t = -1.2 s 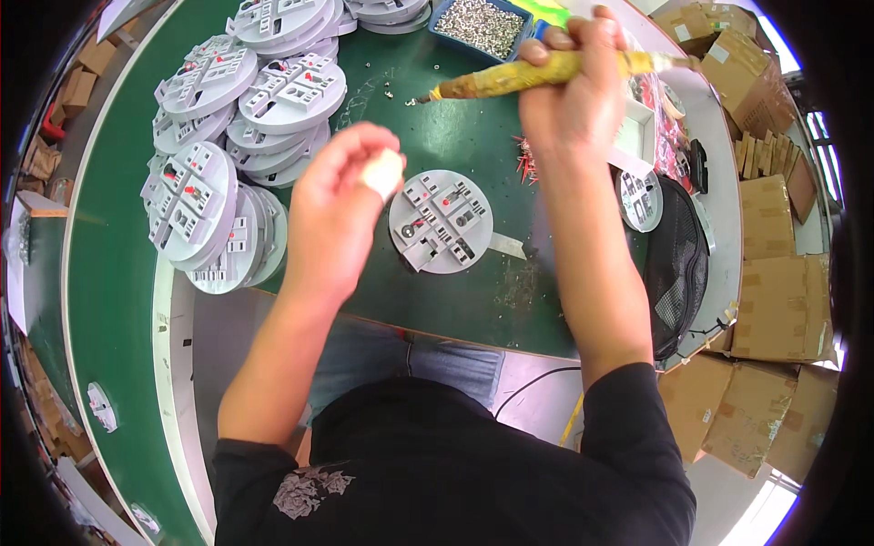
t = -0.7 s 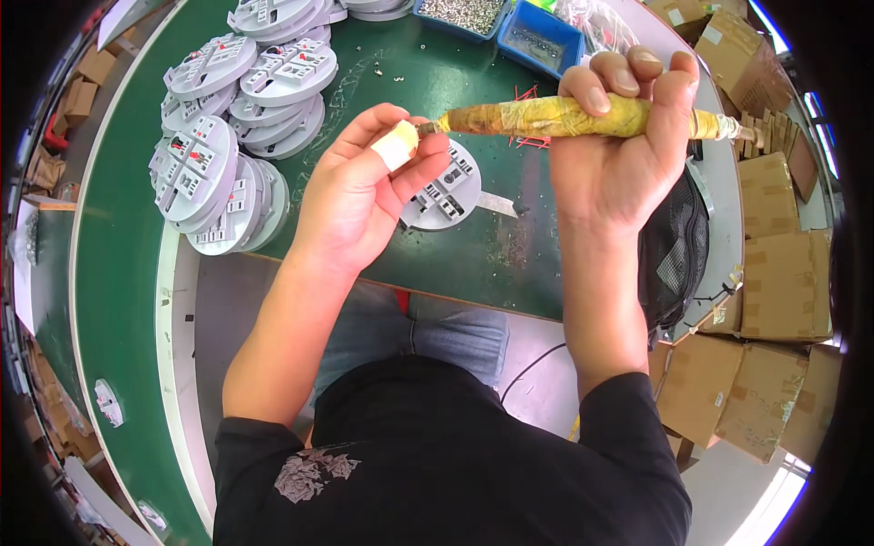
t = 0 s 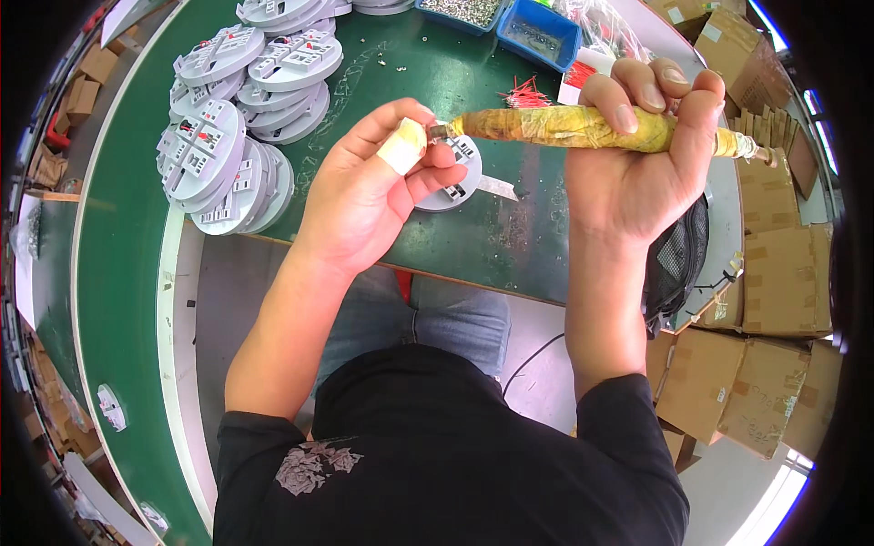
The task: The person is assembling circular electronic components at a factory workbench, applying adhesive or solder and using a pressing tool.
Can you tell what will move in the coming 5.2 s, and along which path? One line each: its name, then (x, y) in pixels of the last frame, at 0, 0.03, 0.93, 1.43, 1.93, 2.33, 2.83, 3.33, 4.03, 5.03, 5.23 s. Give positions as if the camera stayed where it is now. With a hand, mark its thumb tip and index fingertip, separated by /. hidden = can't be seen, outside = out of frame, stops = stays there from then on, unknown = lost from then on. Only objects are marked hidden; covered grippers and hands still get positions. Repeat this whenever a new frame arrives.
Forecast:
yellow tape-wrapped pressing tool: (601, 130) (600, 131) (606, 138) (559, 96) (529, 90) (500, 70) (511, 141) (496, 168) (512, 209) (515, 207) (470, 260)
round grey plastic socket housing: (440, 169) (440, 169) (440, 169) (440, 169) (449, 175) (453, 181) (429, 179) (408, 181) (414, 184) (419, 195) (410, 188)
small metal contact clip: (438, 131) (440, 133) (459, 146) (451, 152) (440, 156) hidden hidden hidden hidden hidden hidden
left hand: (408, 128)/(430, 112) (407, 125)/(430, 108) (441, 134)/(451, 121) (455, 176)/(448, 107) (464, 214)/(449, 134) (467, 214)/(449, 136) (429, 223)/(400, 99) (362, 197)/(376, 95) (385, 208)/(379, 97) (413, 249)/(385, 116) (393, 238)/(372, 118)
right hand: (719, 107)/(717, 92) (719, 107)/(717, 93) (701, 117)/(680, 74) (643, 55)/(608, 35) (529, 23)/(509, 33) (427, 51)/(435, 50) (449, 136)/(444, 130) (433, 179)/(432, 165) (444, 185)/(441, 153) (440, 200)/(439, 180) (434, 203)/(433, 182)

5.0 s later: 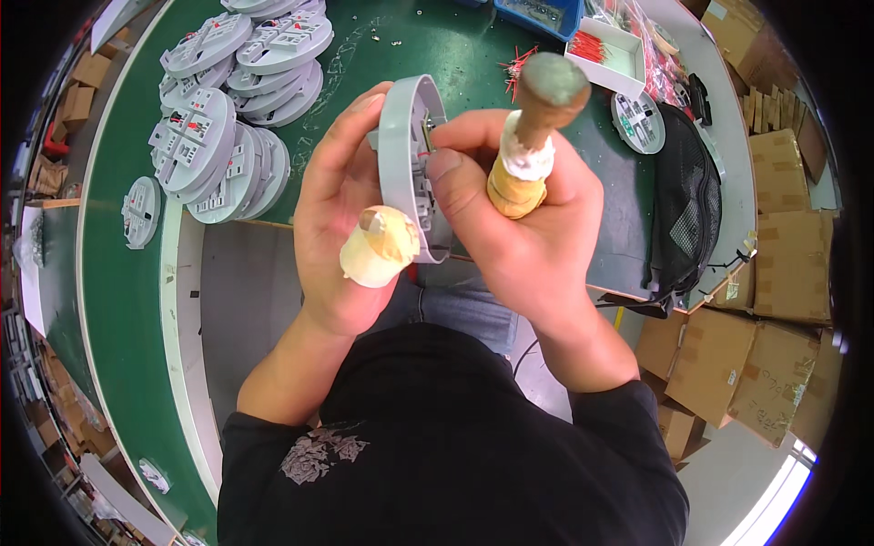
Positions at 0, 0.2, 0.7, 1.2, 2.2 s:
yellow tape-wrapped pressing tool: (519, 177) (472, 236) (463, 210) (601, 137) (561, 78)
round grey plastic socket housing: (414, 168) (403, 161) (406, 222) (206, 292) (132, 288)
left hand: (405, 226)/(373, 86) (383, 215)/(360, 91) (362, 236)/(375, 155) (136, 287)/(179, 219) (144, 303)/(119, 263)
right hand: (437, 173)/(435, 151) (431, 176)/(426, 153) (425, 225)/(423, 191) (559, 142)/(546, 95) (550, 83)/(553, 67)

